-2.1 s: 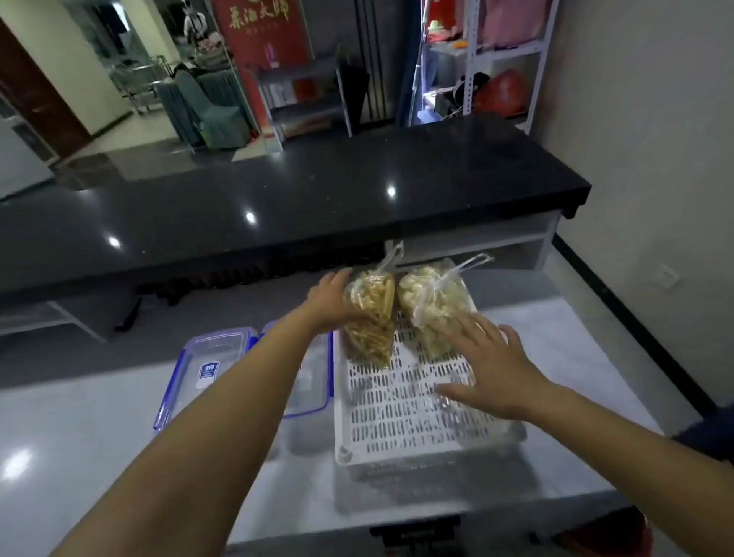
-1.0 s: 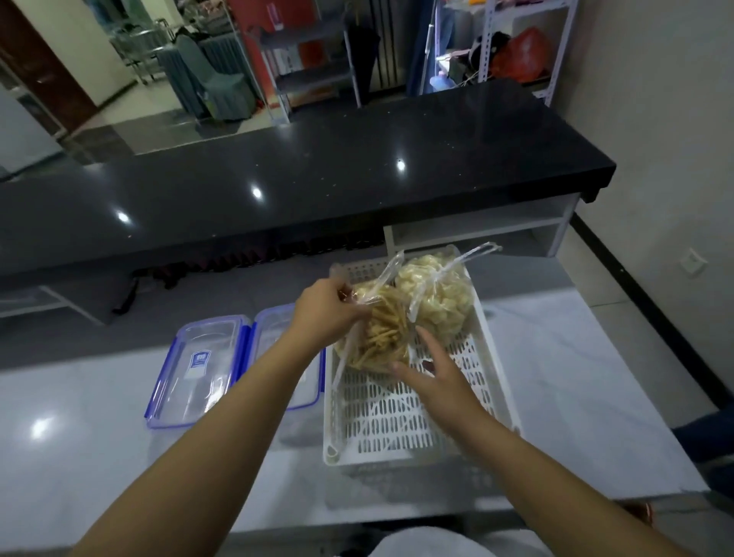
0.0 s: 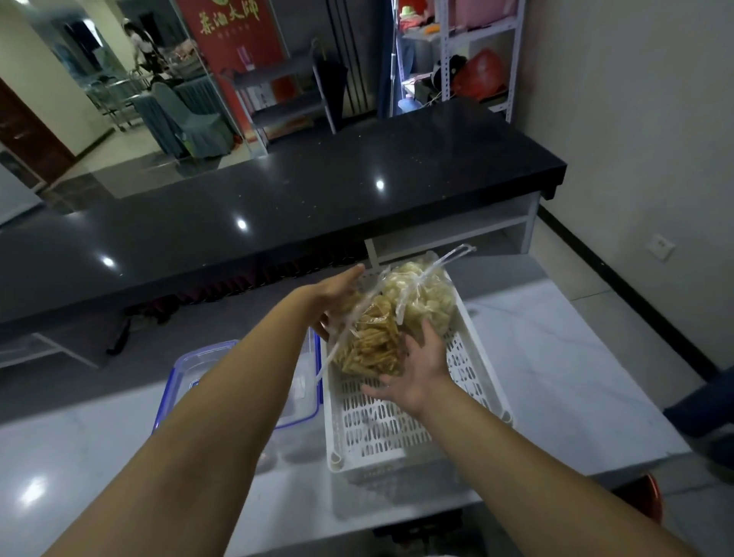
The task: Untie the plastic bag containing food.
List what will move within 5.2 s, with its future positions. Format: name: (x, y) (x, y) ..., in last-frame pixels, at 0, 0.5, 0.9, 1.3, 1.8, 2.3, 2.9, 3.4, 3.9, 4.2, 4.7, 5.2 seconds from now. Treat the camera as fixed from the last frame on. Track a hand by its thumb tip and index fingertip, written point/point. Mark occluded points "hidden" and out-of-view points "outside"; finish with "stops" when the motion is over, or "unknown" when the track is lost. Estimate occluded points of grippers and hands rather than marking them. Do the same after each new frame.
clear plastic bag of yellow food sticks: (369, 335) (369, 348) (394, 370) (419, 395) (419, 395) (421, 393) (425, 393) (421, 392) (420, 388) (415, 368) (412, 385) (410, 383)
left hand: (366, 264)/(360, 298) (353, 288)/(358, 309) (370, 322)/(383, 329) (391, 356)/(408, 371) (412, 399)/(409, 350) (400, 379)/(403, 365) (379, 372)/(366, 338) (331, 341)/(343, 327) (312, 323)/(320, 298) (317, 309)/(320, 274) (323, 353)/(337, 319) (312, 313)/(308, 272)
right hand: (421, 315)/(395, 329) (413, 315)/(376, 322) (439, 327)/(405, 337) (440, 361)/(423, 363) (416, 401)/(401, 366) (425, 382)/(423, 372) (450, 375)/(444, 344) (472, 330)/(469, 335) (479, 326)/(470, 325) (473, 258)/(460, 249) (462, 309)/(443, 299) (467, 298)/(450, 265)

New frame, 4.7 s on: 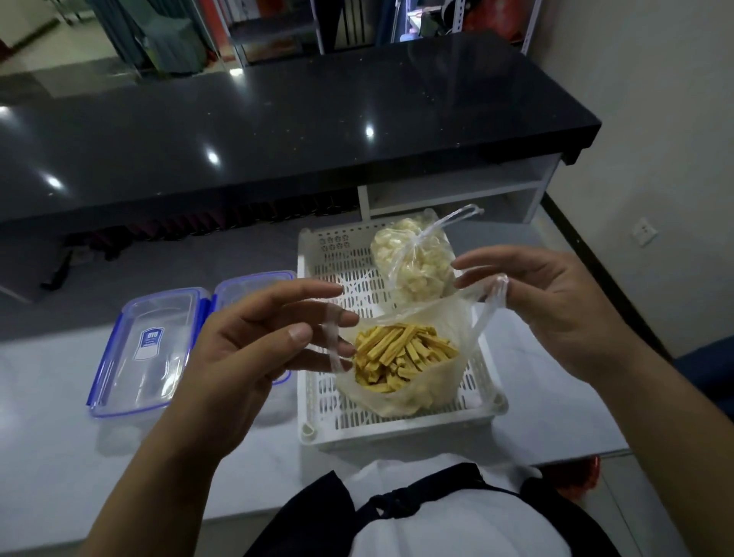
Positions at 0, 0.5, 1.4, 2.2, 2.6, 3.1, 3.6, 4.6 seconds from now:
clear plastic bag of pale food chunks: (413, 258) (413, 258) (413, 265) (396, 289) (409, 280) (405, 290) (405, 289) (401, 278)
left hand: (309, 323)/(330, 279) (297, 268)/(294, 214) (390, 281)/(417, 221) (395, 277)/(396, 262) (385, 243)/(387, 244) (370, 272)/(366, 261) (394, 249)/(400, 244) (347, 186)/(358, 197)
right hand: (484, 281)/(459, 266) (491, 268)/(471, 225) (416, 291)/(418, 239) (407, 272)/(402, 270) (429, 248)/(433, 249) (444, 265)/(441, 257) (419, 253)/(427, 254) (473, 230)/(480, 233)

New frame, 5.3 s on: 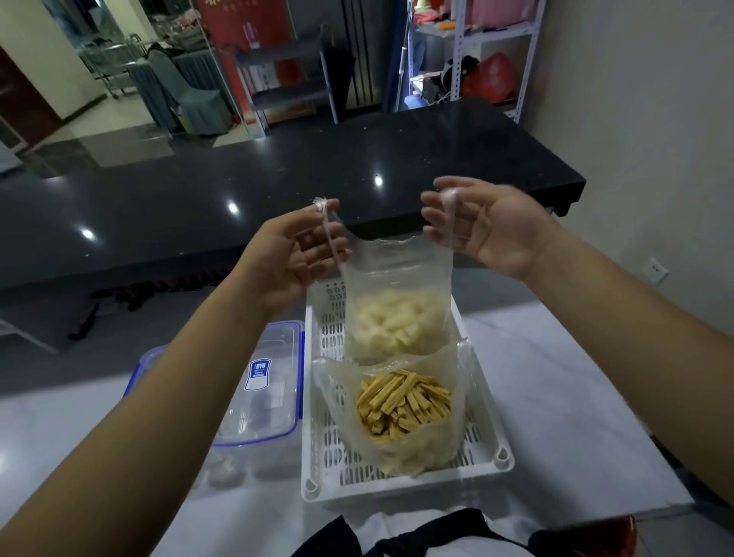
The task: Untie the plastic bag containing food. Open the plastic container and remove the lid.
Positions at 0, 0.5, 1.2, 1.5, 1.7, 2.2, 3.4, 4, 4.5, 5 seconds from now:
clear plastic container with blue latches: (147, 370) (147, 370) (147, 370) (147, 370) (147, 370) (144, 421) (43, 482) (54, 476) (65, 474) (68, 478)
clear lid with blue rim: (149, 364) (149, 364) (149, 364) (149, 364) (149, 364) (147, 404) (47, 466) (56, 461) (63, 461) (28, 466)
left hand: (326, 216)/(343, 206) (329, 232)/(340, 226) (289, 370)/(257, 324) (175, 472)/(136, 432) (127, 490)/(84, 454) (114, 423)/(114, 398) outside/(5, 470) outside (48, 514)/(41, 437) outside
right hand: (451, 193)/(434, 185) (460, 193)/(435, 204) (334, 374)/(322, 290) (144, 533)/(139, 432) (163, 523)/(166, 443) (157, 469)/(163, 407) (77, 455)/(100, 423) (101, 449)/(117, 422) (121, 455)/(128, 436) (52, 408)/(73, 410)

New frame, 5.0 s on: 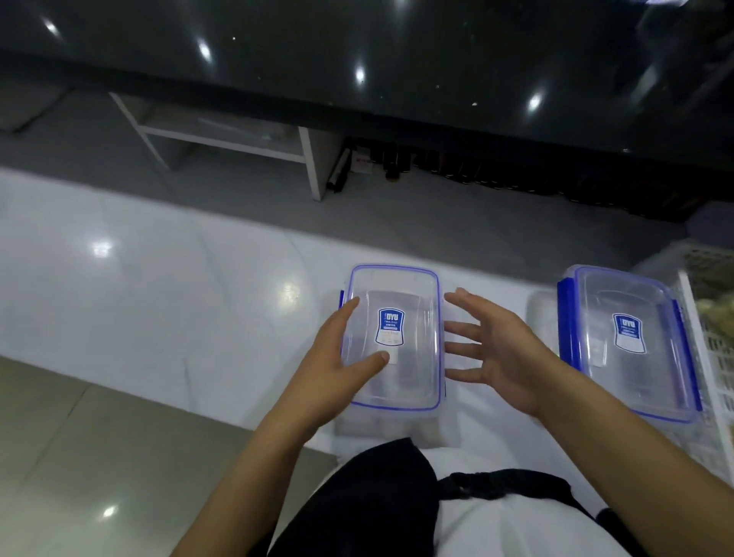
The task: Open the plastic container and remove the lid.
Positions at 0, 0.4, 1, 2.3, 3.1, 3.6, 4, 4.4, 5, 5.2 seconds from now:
clear plastic container with blue latches: (392, 351) (392, 351) (392, 351) (392, 351) (394, 333) (376, 292) stops
clear lid with blue rim: (391, 334) (385, 321) (265, 241) (264, 299) stops
clear plastic container with blue latches: (623, 353) (623, 353) (623, 353) (623, 353) (617, 350) (543, 371) (546, 387) (540, 386) (537, 388) (537, 394)
clear lid with blue rim: (628, 339) (628, 339) (628, 339) (628, 339) (623, 334) (547, 359) (548, 373) (542, 371) (540, 373) (538, 378)
left hand: (385, 349)/(358, 294) (361, 319)/(339, 272) (178, 223)/(203, 217) (406, 312)/(393, 260) (455, 400)/(420, 309) (426, 355)/(394, 274) (502, 391)/(489, 359) (486, 400)/(484, 368) (466, 403)/(462, 372) (465, 388)/(465, 357)
right hand: (454, 292)/(440, 294) (470, 273)/(452, 278) (366, 181)/(341, 195) (486, 339)/(494, 287) (575, 379)/(592, 317) (509, 424)/(513, 353) (608, 404)/(603, 350) (582, 442)/(577, 378) (582, 450)/(576, 383) (596, 422)/(596, 360)

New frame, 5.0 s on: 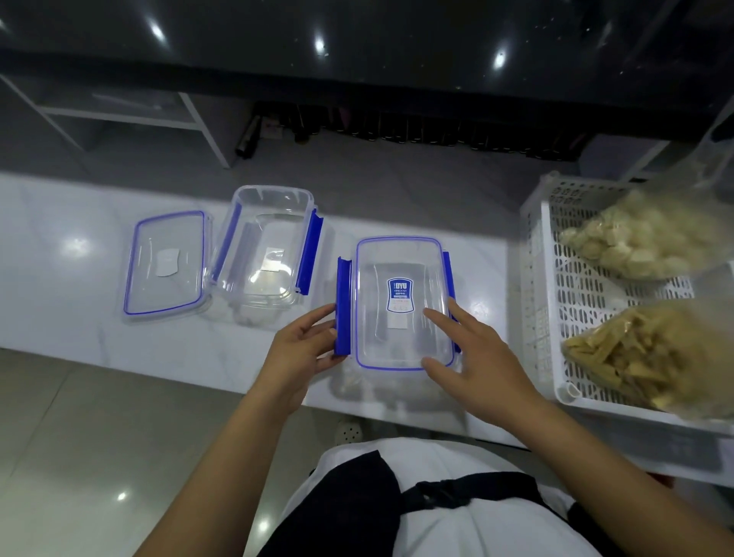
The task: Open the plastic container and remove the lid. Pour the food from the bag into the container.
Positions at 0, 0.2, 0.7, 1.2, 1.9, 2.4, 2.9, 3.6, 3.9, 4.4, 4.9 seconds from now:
clear plastic container with blue latches: (399, 315) (393, 317) (388, 318) (385, 319) (385, 319) (385, 319) (385, 319) (385, 319) (385, 319) (394, 312) (414, 301)
clear lid with blue rim: (400, 301) (392, 304) (387, 305) (385, 310) (359, 288) (227, 311) (79, 253) (100, 266) stops
left hand: (336, 332)/(337, 307) (327, 317)/(327, 291) (339, 313)/(340, 293) (345, 319)/(338, 286) (331, 317)/(319, 273) (153, 348)/(183, 306) (39, 293)/(40, 245) (162, 256)/(132, 226) (330, 352)/(315, 280) (376, 356)/(360, 273) (412, 323)/(403, 253)
right hand: (423, 359)/(426, 305) (434, 334)/(442, 283) (436, 319)/(433, 307) (455, 288)/(455, 278) (453, 244)/(433, 252) (296, 264)/(286, 261) (272, 328)/(273, 283) (294, 330)/(308, 273) (351, 379)/(386, 304) (392, 372)/(433, 303) (443, 355)/(487, 288)

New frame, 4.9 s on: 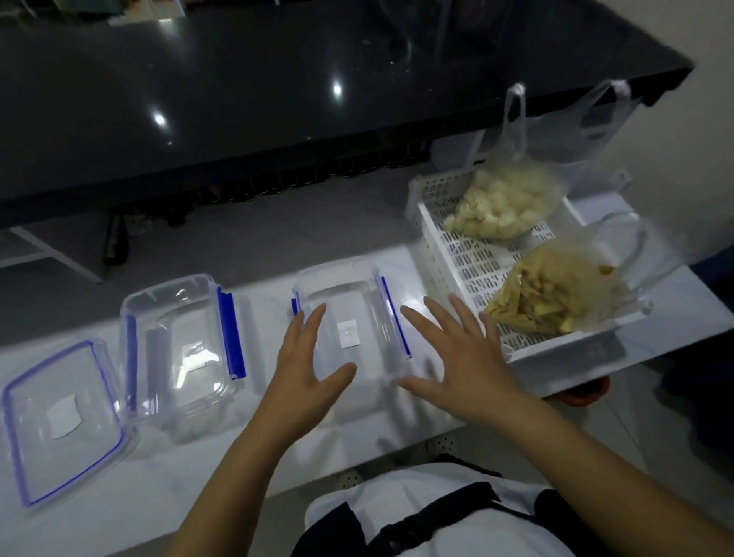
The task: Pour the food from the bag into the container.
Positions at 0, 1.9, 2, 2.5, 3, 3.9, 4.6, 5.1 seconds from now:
clear plastic bag of yellow food sticks: (553, 289) (576, 256) (579, 242) (516, 240) (450, 238) (425, 290) (439, 301) (440, 297)
left hand: (356, 357)/(321, 298) outside outside unknown
right hand: (395, 374)/(405, 298) (661, 306)/(683, 232) (693, 259)/(685, 208) unknown

